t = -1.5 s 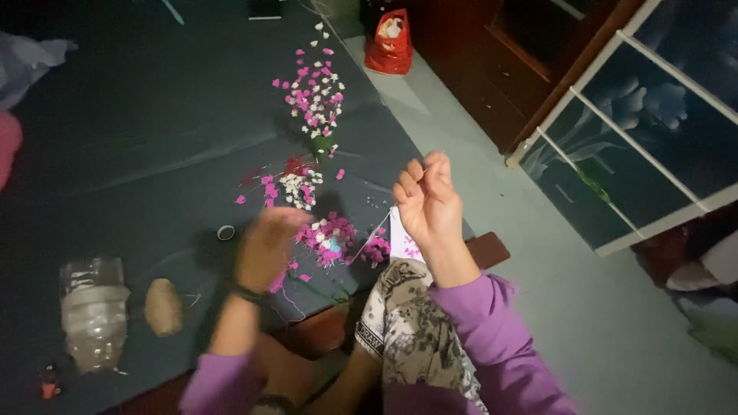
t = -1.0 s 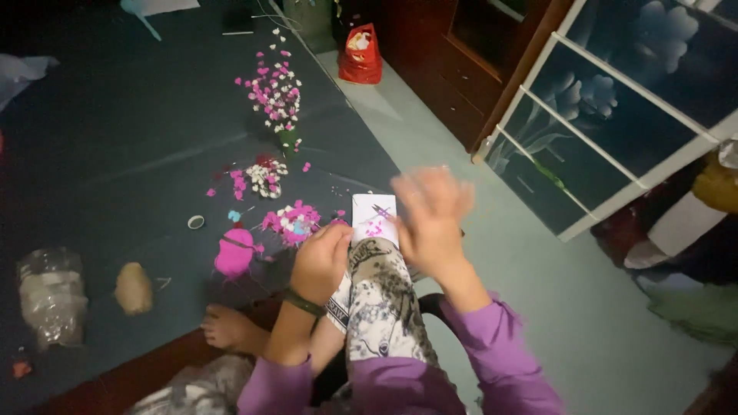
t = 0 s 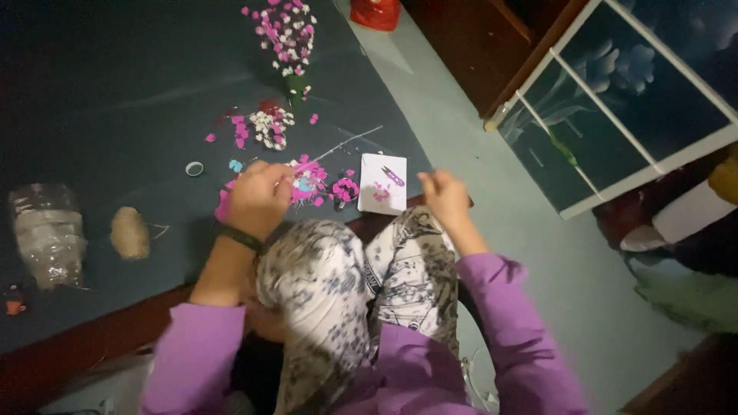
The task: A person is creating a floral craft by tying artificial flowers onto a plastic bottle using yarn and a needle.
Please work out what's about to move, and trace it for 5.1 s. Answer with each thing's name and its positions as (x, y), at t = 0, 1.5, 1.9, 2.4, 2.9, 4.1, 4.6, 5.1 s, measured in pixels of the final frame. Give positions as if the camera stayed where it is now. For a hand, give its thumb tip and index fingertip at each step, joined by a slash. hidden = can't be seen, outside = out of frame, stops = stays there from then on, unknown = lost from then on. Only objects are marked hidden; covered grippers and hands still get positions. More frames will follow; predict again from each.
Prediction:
thin wire stem: (334, 149) (334, 143) (342, 149) (339, 147) (343, 151) (351, 152) (360, 164) (362, 166)
left hand: (289, 177)/(292, 176) (305, 97)/(319, 86) (304, 91)/(314, 87) (325, 100)/(335, 95) (330, 102)/(339, 100) (340, 109)/(351, 104) (352, 122)/(359, 116) (362, 122)/(367, 116)
right hand: (421, 177)/(432, 188) (357, 181)/(353, 182) (368, 187)/(363, 190) (353, 162)/(352, 168) (352, 165)/(359, 174) (359, 161)/(361, 183) (365, 175)/(365, 194) (365, 178)/(366, 201)

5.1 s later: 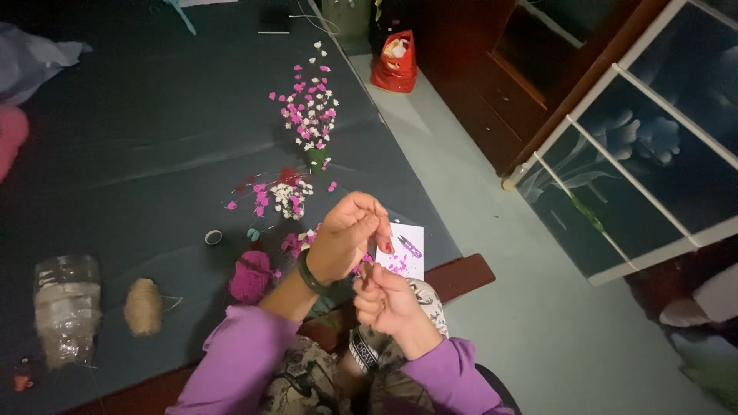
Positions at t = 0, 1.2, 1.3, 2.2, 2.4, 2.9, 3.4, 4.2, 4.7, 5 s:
thin wire stem: (374, 254) (337, 243) (337, 245) (335, 273) (332, 292) (354, 332) (418, 334) (428, 296) (424, 286) (410, 275)
pink yarn flower: hidden hidden hidden hidden hidden hidden hidden hidden (369, 243) (361, 225)
left hand: (374, 215)/(378, 207) (311, 177)/(321, 177) (305, 175)/(316, 176) (284, 180)/(294, 176) (280, 188)/(289, 183) (304, 223)/(321, 216) (457, 272)/(459, 277) (362, 264)/(356, 255) (374, 245)/(371, 234) (365, 225)/(358, 214)
right hand: (377, 262)/(377, 286) (354, 261)/(351, 269) (356, 262)/(353, 269) (346, 302)/(334, 295) (346, 317)/(331, 309) (362, 352)/(348, 348) (395, 360)/(402, 337) (434, 298)/(429, 301) (427, 296)/(421, 289) (417, 283)/(414, 287)

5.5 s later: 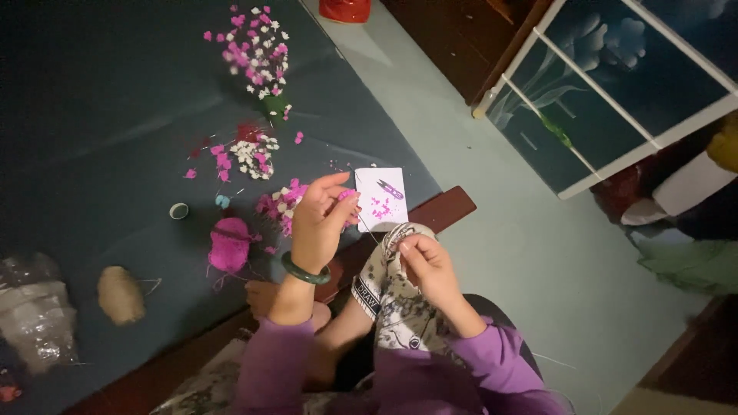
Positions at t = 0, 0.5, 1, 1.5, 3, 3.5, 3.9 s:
thin wire stem: (376, 239) (391, 250) (416, 229) (398, 236) (184, 209) (204, 199) (247, 202)
pink yarn flower: (347, 197) (374, 211) (415, 179) (385, 188) hidden (209, 160) (264, 167)
green yarn strand: hidden hidden hidden hidden (308, 281) (315, 277) (298, 265)
left hand: (356, 199)/(347, 178) (381, 215)/(378, 189) (393, 225)/(390, 200) (399, 238)/(400, 230) (174, 230)/(168, 216) (200, 217)/(207, 211) (243, 215)/(246, 213)
right hand: (405, 246)/(397, 246) (400, 259)/(397, 256) (419, 239)/(417, 243) (403, 247)/(404, 252) (330, 286)/(321, 284) (317, 294)/(322, 290) (310, 271)/(318, 272)

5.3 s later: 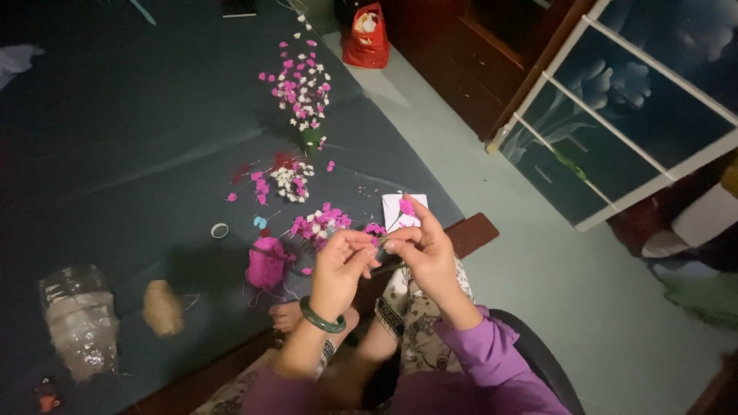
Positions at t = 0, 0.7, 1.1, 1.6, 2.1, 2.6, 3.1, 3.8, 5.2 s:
thin wire stem: (379, 242) (396, 245) (398, 249) (398, 255) (401, 248) (405, 264) (401, 248) stops
pink yarn flower: (407, 206) (425, 216) (432, 216) (435, 230) (439, 221) (440, 229) (438, 219) (420, 210) (429, 217)
green yarn strand: (382, 247) (398, 247) (400, 247) (402, 251) (407, 244) (409, 258) (403, 245) (403, 235) (403, 241)
left hand: (371, 250)/(369, 240) (386, 250)/(391, 244) (390, 256)/(397, 250) (390, 265)/(395, 258) (395, 264)/(399, 250) (395, 274)/(403, 274) (391, 266)/(397, 247) (389, 263)/(394, 258) (386, 265)/(390, 250)
right hand: (386, 245)/(406, 197) (398, 246)/(428, 198) (398, 252)/(430, 205) (401, 259)/(418, 222) (405, 251)/(409, 258) (408, 265)/(410, 264) (405, 245)/(415, 256) (403, 247)/(403, 250) (401, 251)/(399, 252)

